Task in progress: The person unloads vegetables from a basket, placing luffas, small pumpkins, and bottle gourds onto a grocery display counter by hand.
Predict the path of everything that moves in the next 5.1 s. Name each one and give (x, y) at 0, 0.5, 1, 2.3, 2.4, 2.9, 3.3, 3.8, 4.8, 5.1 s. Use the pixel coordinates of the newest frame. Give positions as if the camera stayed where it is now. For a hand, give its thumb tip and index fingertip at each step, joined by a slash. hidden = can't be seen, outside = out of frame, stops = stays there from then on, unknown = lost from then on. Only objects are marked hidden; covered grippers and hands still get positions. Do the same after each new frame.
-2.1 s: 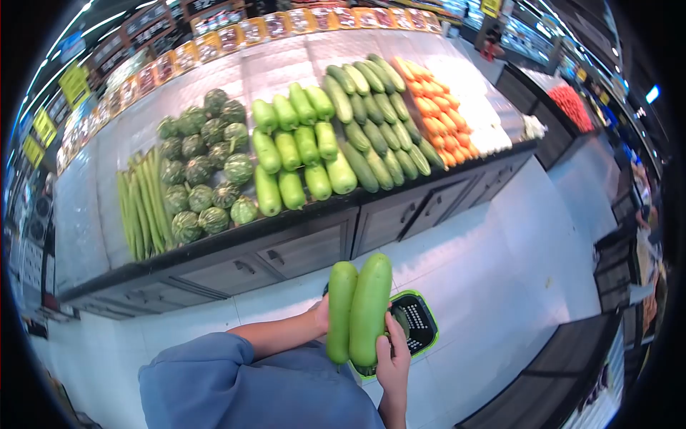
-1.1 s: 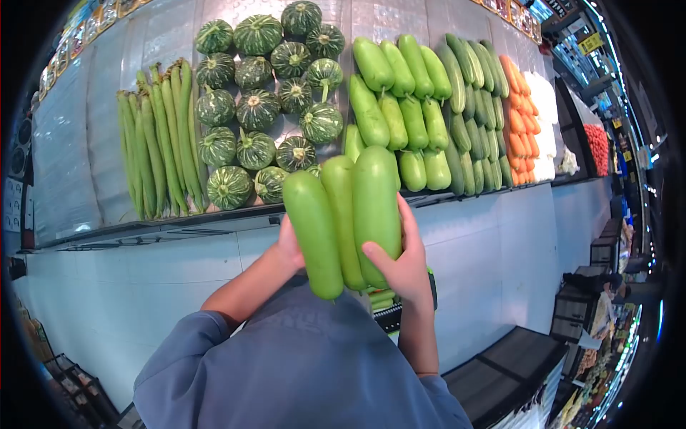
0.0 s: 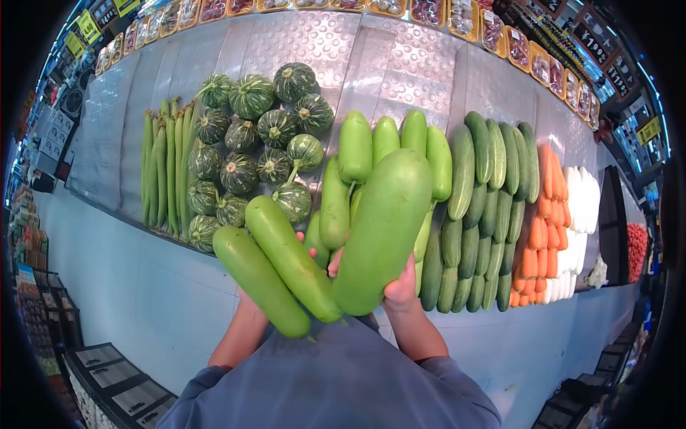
light green bottle gourd: (384, 231) (371, 228) (384, 229) (368, 262) (372, 265) (383, 256) (379, 242) (370, 106) (351, 92) (350, 97)
long light green bottle gourd: (293, 258) (267, 255) (269, 250) (273, 261) (272, 261) (266, 264) (257, 266) (233, 265) (224, 266) (228, 262)
light green bottle gourd: (260, 281) (235, 275) (237, 269) (240, 280) (241, 280) (236, 283) (229, 285) (211, 288) stops
left hand: (252, 244)/(285, 232) (226, 243)/(255, 224) (227, 237)/(258, 219) (226, 249)/(258, 230) (228, 249)/(260, 231) (221, 252)/(253, 233) (211, 254)/(244, 237) (192, 262)/(215, 239) (186, 270)/(205, 248) (189, 263)/(209, 242)
right hand: (394, 288)/(362, 226) (414, 216)/(364, 199) (424, 225)/(381, 196) (341, 292)/(429, 242) (342, 295)/(429, 242) (411, 238)/(387, 227) (399, 230)/(393, 213) (363, 100)/(395, 82) (343, 88)/(367, 77) (347, 92)/(365, 85)

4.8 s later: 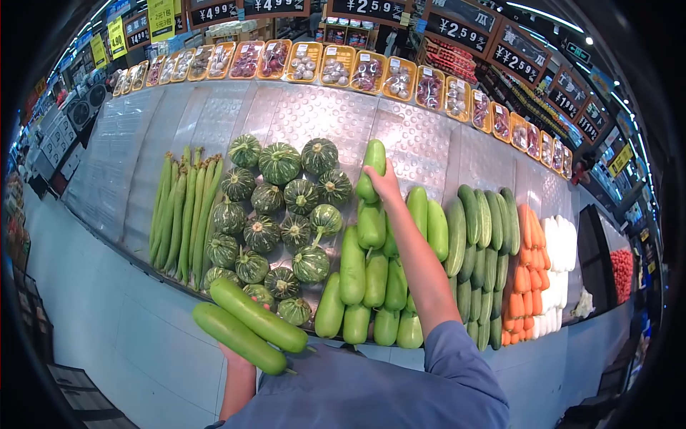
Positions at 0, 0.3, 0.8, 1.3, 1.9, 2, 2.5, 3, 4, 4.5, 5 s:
long light green bottle gourd: (258, 315) (263, 311) (266, 309) (287, 296) (356, 286) (356, 287) (343, 312) (343, 307) (332, 298) stops
light green bottle gourd: (239, 338) (242, 333) (243, 330) (265, 314) (297, 308) (296, 305) (282, 299) (280, 299) (281, 297) (285, 301) (290, 300)
left hand: (219, 316)/(241, 297) (223, 310)/(245, 292) (225, 303)/(251, 288) (243, 282)/(273, 269) (267, 275)/(313, 268) (267, 275)/(310, 265) (251, 289)/(288, 252) (249, 286)/(284, 253) (250, 280)/(285, 250) (254, 286)/(286, 254) (260, 284)/(292, 259)
right hand: (365, 168)/(382, 157) (368, 171)/(380, 165) (387, 175)/(384, 175) (301, 313)/(306, 281) (382, 280)/(347, 275) (381, 281)/(346, 277) (381, 306)/(337, 317) (377, 304)/(338, 296) (367, 323)/(345, 298) (373, 318)/(336, 317) (341, 337)/(349, 297)

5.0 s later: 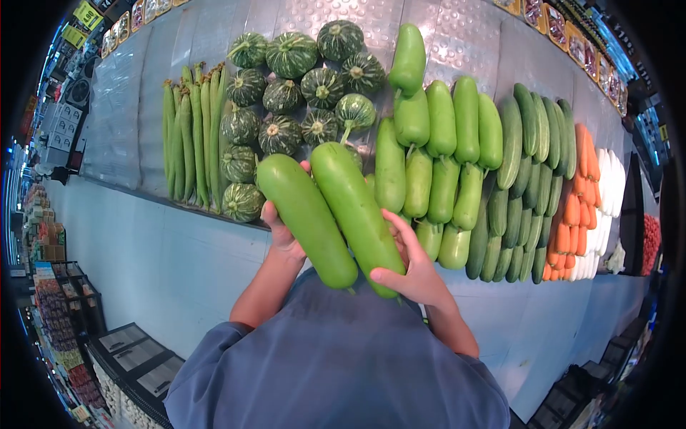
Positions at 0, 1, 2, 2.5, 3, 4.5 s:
long light green bottle gourd: (358, 219) (437, 57) stops
light green bottle gourd: (308, 221) (289, 238) (300, 230) (306, 209) (343, 233) (352, 210)
left hand: (266, 204)/(307, 165) (249, 219)/(282, 189) (262, 203)/(297, 184) (260, 189)/(295, 168) (326, 280)/(304, 174) (321, 168)/(364, 159)
right hand: (373, 268)/(384, 212) (430, 66)/(458, 55) (435, 77)/(452, 64) (372, 206)/(371, 175) (375, 283)/(359, 237) (368, 271)/(369, 229)

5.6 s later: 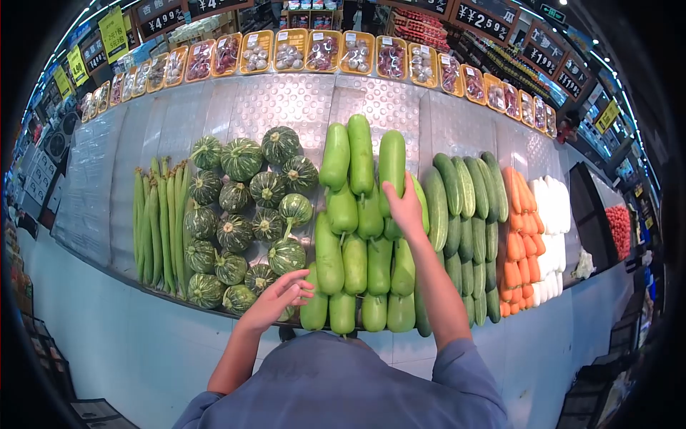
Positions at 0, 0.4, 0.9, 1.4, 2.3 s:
light green bottle gourd: (392, 172) (384, 159) stops
left hand: (299, 287)/(308, 272) (262, 290)/(269, 279) (273, 288)/(281, 278) (286, 289)/(292, 281) (306, 329)/(318, 319)
right hand: (384, 185)/(404, 171) (383, 160)/(397, 152) (386, 177)/(399, 170) (387, 185)/(396, 178) (328, 359)/(331, 351)

